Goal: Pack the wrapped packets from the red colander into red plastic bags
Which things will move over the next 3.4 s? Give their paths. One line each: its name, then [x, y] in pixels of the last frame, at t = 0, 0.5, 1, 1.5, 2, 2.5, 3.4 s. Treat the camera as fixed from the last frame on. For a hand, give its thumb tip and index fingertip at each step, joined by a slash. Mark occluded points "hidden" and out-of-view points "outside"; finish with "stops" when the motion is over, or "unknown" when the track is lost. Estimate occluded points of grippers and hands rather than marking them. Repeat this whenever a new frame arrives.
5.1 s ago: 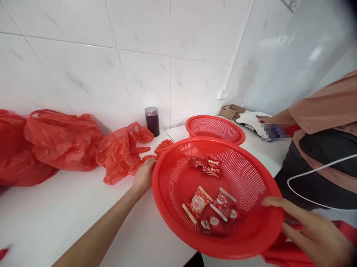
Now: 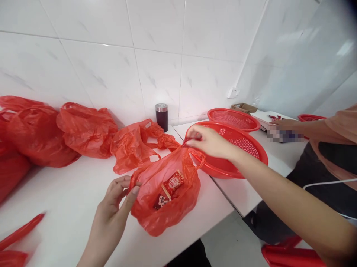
red plastic bag: [165, 191] [139, 186] [122, 179] [127, 223] [126, 198] [127, 220] [141, 200]
right hand: [191, 142]/[189, 139] [203, 140]/[195, 144] [167, 110]/[164, 118] [132, 151]/[132, 147] [120, 150]/[113, 155] [127, 178]/[137, 186] [154, 180]/[157, 182]

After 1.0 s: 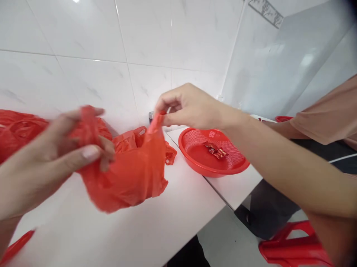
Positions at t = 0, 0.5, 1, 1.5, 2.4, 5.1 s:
red plastic bag: [128, 174] [132, 214] [128, 195] [129, 217] [139, 205] hidden
right hand: [161, 120]/[159, 126] [134, 154]/[133, 150] [122, 154]/[115, 159] [128, 179]/[137, 187] [150, 183]/[154, 186] [157, 183]/[163, 184]

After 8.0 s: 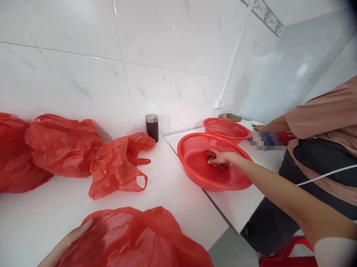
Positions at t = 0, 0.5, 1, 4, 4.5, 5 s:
red plastic bag: hidden hidden [157, 224] [51, 258] [84, 253] outside
bunch of dark red wrapped packets: [215, 159] [214, 164] [196, 163] hidden hidden hidden
right hand: [208, 159]/[212, 151] [211, 167]/[208, 161] [194, 166]/[194, 160] [175, 147]/[186, 150] [43, 172]/[34, 150] [59, 218]/[43, 201]

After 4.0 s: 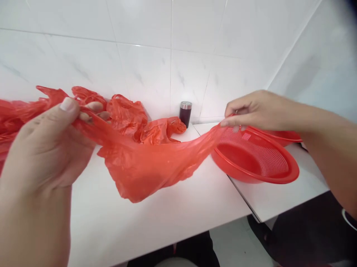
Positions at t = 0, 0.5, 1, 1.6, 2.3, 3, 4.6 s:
red plastic bag: [151, 167] [166, 170] [148, 175] [161, 186] [169, 176] [170, 173] outside
left hand: [70, 112]/[91, 113] [169, 125]/[162, 138] [163, 158]/[165, 161] [156, 155]/[162, 158] [161, 159]/[158, 167] [155, 167]/[165, 159] outside
right hand: [225, 122]/[231, 127] [153, 118]/[147, 106] [164, 143]/[154, 133] [172, 151]/[178, 161] [184, 169]/[186, 167] [191, 168]/[190, 166] [186, 173]/[189, 172]

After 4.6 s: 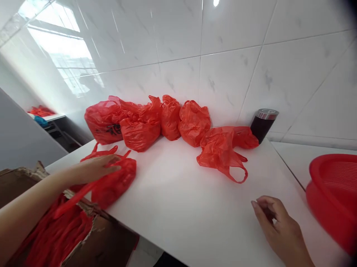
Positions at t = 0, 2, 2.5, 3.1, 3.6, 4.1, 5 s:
left hand: [123, 166]/[123, 161] [217, 203]/[217, 201] [220, 194]/[220, 193] [235, 168]/[240, 151] unknown
right hand: [254, 204]/[258, 205] outside outside outside outside unknown

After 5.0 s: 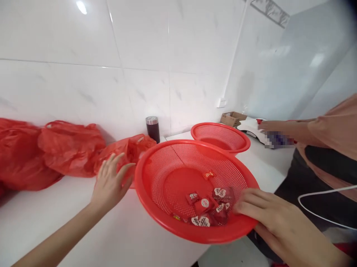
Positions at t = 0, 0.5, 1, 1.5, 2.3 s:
red plastic colander with white sticker: [196, 189] [216, 176] stops
red plastic bag: [123, 154] [123, 154] [120, 167] [120, 167] [126, 174]
bunch of red and white wrapped packets: [209, 208] [189, 185] hidden hidden hidden
left hand: [128, 177]/[128, 166] [124, 186]/[114, 168] [117, 188]/[111, 172] [119, 190]/[118, 179] [101, 167]/[116, 155]
right hand: [250, 213]/[233, 216] [180, 200]/[180, 182] [130, 166]/[132, 161] [135, 158]/[137, 154] [157, 181]/[148, 187]

